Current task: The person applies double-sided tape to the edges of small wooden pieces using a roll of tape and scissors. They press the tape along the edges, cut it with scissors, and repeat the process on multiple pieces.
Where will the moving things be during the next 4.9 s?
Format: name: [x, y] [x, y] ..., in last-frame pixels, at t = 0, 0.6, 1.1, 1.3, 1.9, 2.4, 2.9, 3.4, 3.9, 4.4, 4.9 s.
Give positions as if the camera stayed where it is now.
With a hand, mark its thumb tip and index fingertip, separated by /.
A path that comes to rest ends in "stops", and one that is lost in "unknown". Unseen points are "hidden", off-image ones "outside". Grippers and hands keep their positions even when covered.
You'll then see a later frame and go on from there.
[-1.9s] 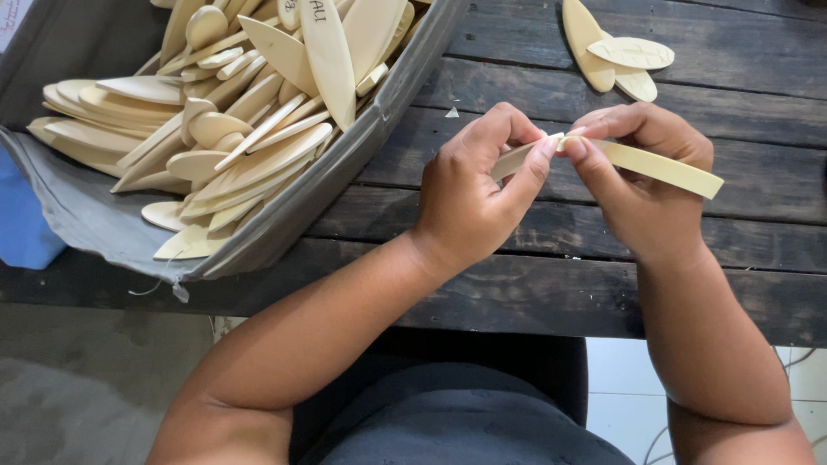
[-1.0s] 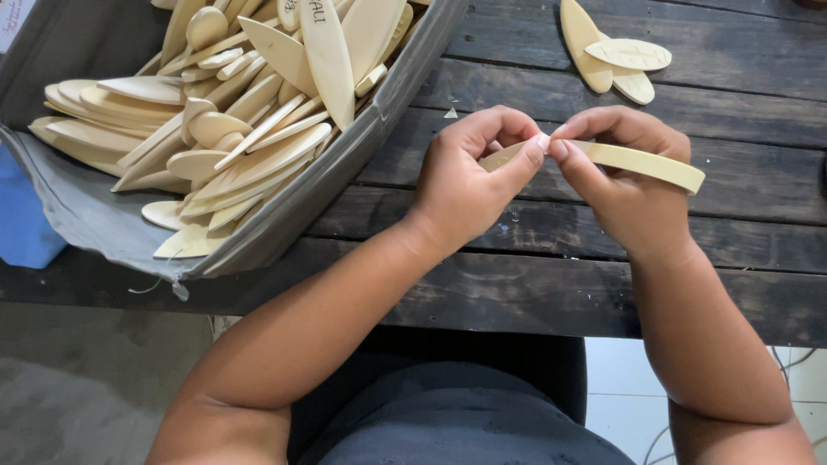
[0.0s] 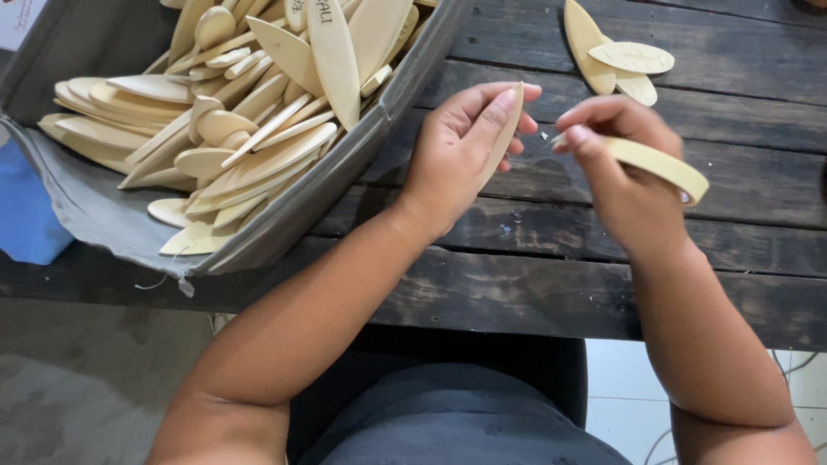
small surfboard-shaped wooden piece: [501, 136] [511, 137] [541, 100] [530, 110] [500, 125] [481, 121] [468, 122] [473, 130] [470, 137] stops
roll of cream double-sided tape: [650, 167] [609, 184] [630, 170] [626, 175] [644, 161] [608, 164] [604, 160] [552, 169] stops
metal scissors with gold handles: hidden [658, 212] [658, 212] [658, 212] [658, 212] [658, 212] [658, 212] [658, 212] [676, 267] [692, 298] [595, 240]
left hand: [510, 98]/[538, 94] [520, 105]/[531, 87] [547, 137]/[560, 100] [525, 111]/[551, 109] [551, 140]/[522, 128] [531, 146]/[501, 143] [508, 146]/[484, 146] [491, 149]/[467, 151] [473, 161]/[454, 150] [475, 168]/[459, 157] [473, 168]/[458, 154]
right hand: [577, 127]/[572, 123] [511, 179]/[518, 174] [536, 150]/[529, 150] [530, 161]/[528, 162] [617, 110]/[569, 115] [559, 150]/[531, 161] [541, 141]/[535, 175] [640, 243]/[659, 228] [681, 324]/[694, 311] [707, 359]/[707, 343] [686, 256]/[637, 289]

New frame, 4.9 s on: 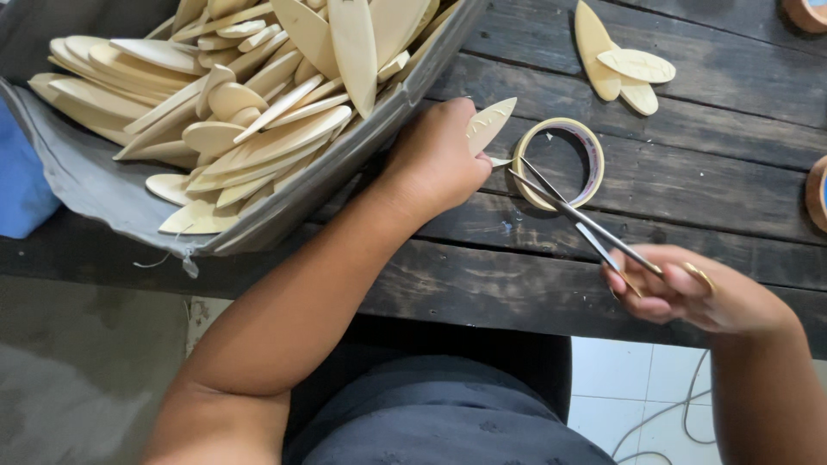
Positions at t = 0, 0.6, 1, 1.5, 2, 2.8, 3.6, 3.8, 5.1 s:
small surfboard-shaped wooden piece: [483, 130] [486, 128] [485, 128] [487, 114] [488, 105] [478, 100] [499, 115] [506, 116] [564, 115]
roll of cream double-sided tape: [557, 164] [557, 164] [557, 164] [557, 164] [557, 164] [564, 153] [613, 120] [636, 129] [692, 179]
metal scissors with gold handles: [598, 234] [574, 218] [569, 216] [679, 211] [668, 240] [672, 232] stops
left hand: [480, 157]/[466, 143] [479, 157]/[468, 144] [481, 156]/[468, 143] [480, 137]/[469, 124] [502, 123]/[474, 117] [494, 108]/[475, 113] [547, 127]/[538, 134] [553, 121]/[532, 137] [534, 111]/[554, 86]
right hand: [682, 253]/[634, 284] [621, 248]/[594, 266] [606, 256]/[599, 265] [680, 288]/[662, 274] [673, 297]/[693, 261] [524, 146]/[531, 159] [587, 134]/[590, 104] [587, 137]/[589, 109] [617, 102]/[617, 107]

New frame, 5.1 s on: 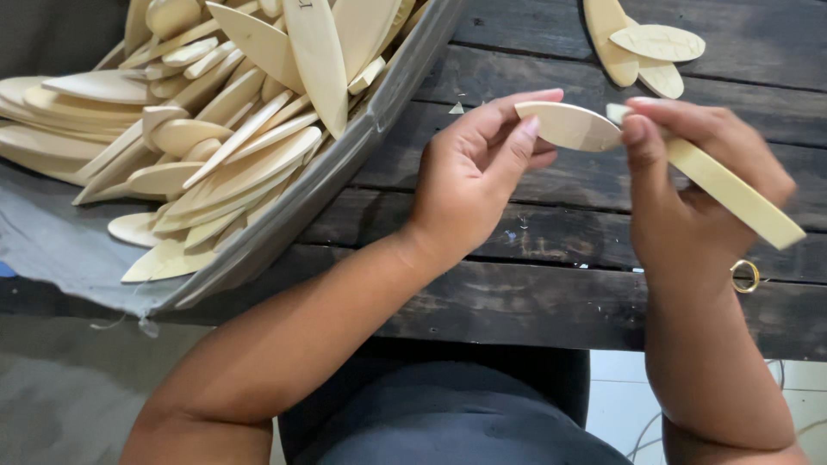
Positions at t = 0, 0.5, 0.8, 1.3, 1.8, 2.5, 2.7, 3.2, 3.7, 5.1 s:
small surfboard-shaped wooden piece: [570, 127] [571, 146] [574, 155] [577, 161] [577, 162] [597, 152] [595, 154] [593, 161] [596, 164] [597, 167]
roll of cream double-sided tape: [726, 189] [700, 201] [700, 195] [703, 194] [701, 201] [733, 225] [723, 223] [711, 216] [714, 219] [716, 222]
left hand: [533, 125]/[557, 92] [545, 146]/[568, 126] [555, 160]/[577, 138] [561, 166]/[581, 145] [561, 165]/[582, 143] [535, 143]/[572, 126] [548, 155]/[579, 132] [565, 169]/[593, 148] [567, 172]/[598, 150] [566, 170]/[603, 156]
right hand: [633, 109]/[633, 113] [585, 145]/[599, 153] [586, 147]/[600, 157] [584, 149]/[600, 158] [584, 148]/[599, 157] [664, 167]/[678, 172] [635, 158]/[646, 164] [596, 158]/[604, 168] stops

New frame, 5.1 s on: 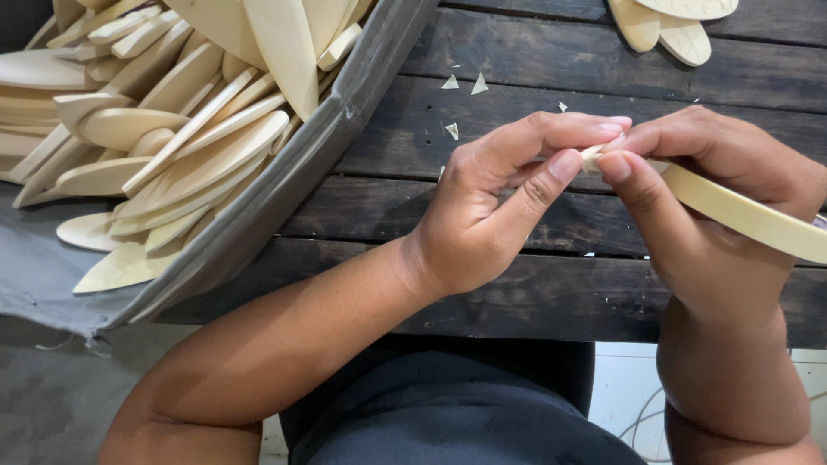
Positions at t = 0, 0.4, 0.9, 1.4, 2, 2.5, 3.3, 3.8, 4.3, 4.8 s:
small surfboard-shaped wooden piece: [607, 152] [605, 153] [603, 154] [603, 153] [598, 147] [594, 138] [598, 135] [612, 130] [620, 127] [608, 110]
roll of cream double-sided tape: [746, 214] [742, 215] [736, 218] [738, 217] [725, 218] [739, 205] [726, 211] [713, 218] [716, 218] [712, 210]
left hand: [570, 158]/[615, 140] [572, 160]/[613, 141] [569, 157]/[610, 138] [571, 157]/[612, 139] [572, 159]/[601, 135] [557, 140]/[584, 120] [565, 149]/[597, 120] [574, 161]/[603, 128] [576, 166]/[611, 128] [569, 132]/[587, 109]
right hand: [604, 145]/[620, 156] [600, 144]/[618, 156] [595, 143]/[613, 153] [595, 140]/[612, 151] [584, 144]/[603, 151] [616, 136]/[629, 129] [586, 153]/[613, 138] [590, 143]/[604, 150] [600, 139]/[614, 150] [598, 138]/[619, 136]

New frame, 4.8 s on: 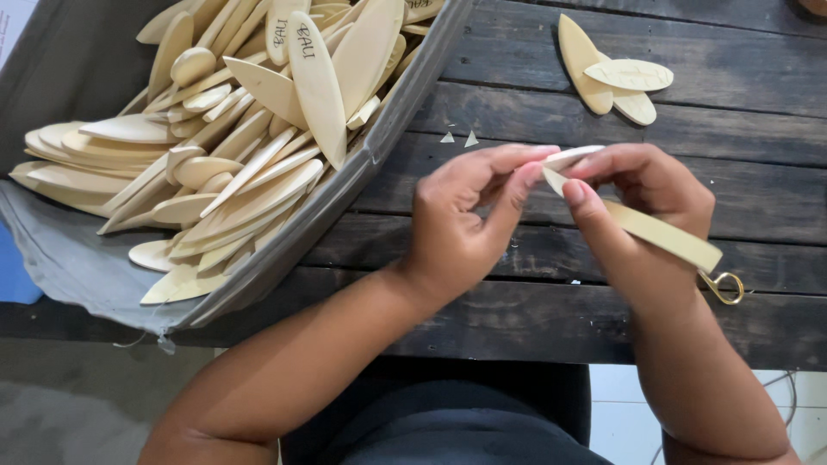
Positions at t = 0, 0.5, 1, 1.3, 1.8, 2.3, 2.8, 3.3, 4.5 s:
small surfboard-shaped wooden piece: [569, 159] [579, 160] [588, 163] [588, 163] [589, 164] [558, 168] [556, 169] [542, 171] [575, 160]
roll of cream double-sided tape: [656, 234] [676, 230] [676, 240] [675, 239] [675, 239] [661, 234] [661, 234] [649, 238] [688, 238]
left hand: [539, 174]/[551, 158] [540, 178]/[556, 162] [546, 191]/[566, 175] [545, 191]/[566, 175] [547, 195]/[568, 178] [550, 188]/[555, 165] [554, 192]/[554, 165] [542, 184]/[540, 144] [548, 182]/[551, 162]
right hand: [565, 180]/[581, 178] [573, 173]/[583, 176] [586, 172]/[596, 180] [584, 172]/[596, 180] [587, 171]/[596, 178] [568, 162]/[586, 148] [566, 160]/[585, 148] [553, 167]/[573, 154] [594, 159]/[609, 173]

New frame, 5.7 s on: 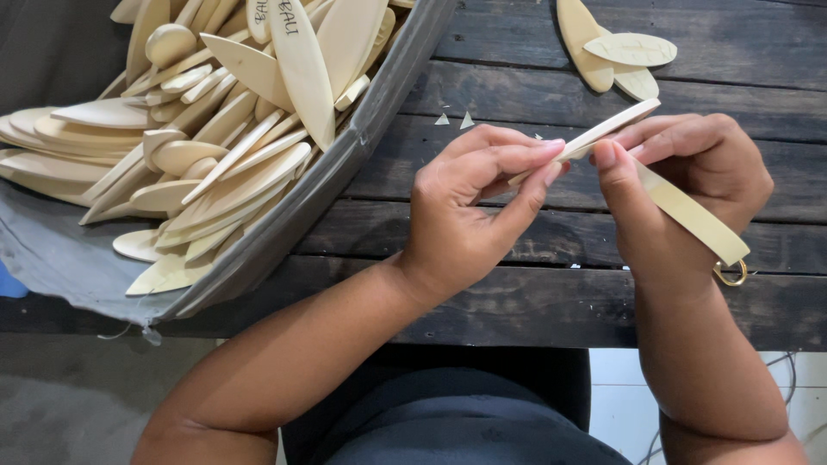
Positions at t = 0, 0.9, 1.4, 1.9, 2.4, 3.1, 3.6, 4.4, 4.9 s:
small surfboard-shaped wooden piece: [585, 141] [589, 140] [560, 156] [590, 138] [607, 130] [612, 137] [609, 137] [605, 132] [598, 131]
roll of cream double-sided tape: [687, 213] [684, 212] [664, 208] [701, 190] [722, 185] [710, 200] [706, 212] [710, 213] [705, 205]
left hand: [555, 169]/[561, 147] [553, 171]/[559, 151] [543, 157]/[540, 147] [534, 163]/[560, 123] [521, 144]/[560, 95] [542, 162]/[537, 130] [526, 143]/[526, 137] [517, 136]/[503, 132] [531, 151]/[525, 128]
right hand: [597, 137]/[642, 163] [600, 134]/[640, 150] [560, 138]/[592, 127] [598, 117]/[637, 106] [624, 107]/[660, 95] [647, 126]/[679, 121] [635, 125]/[679, 139] [637, 122]/[679, 137] [634, 116]/[666, 121]

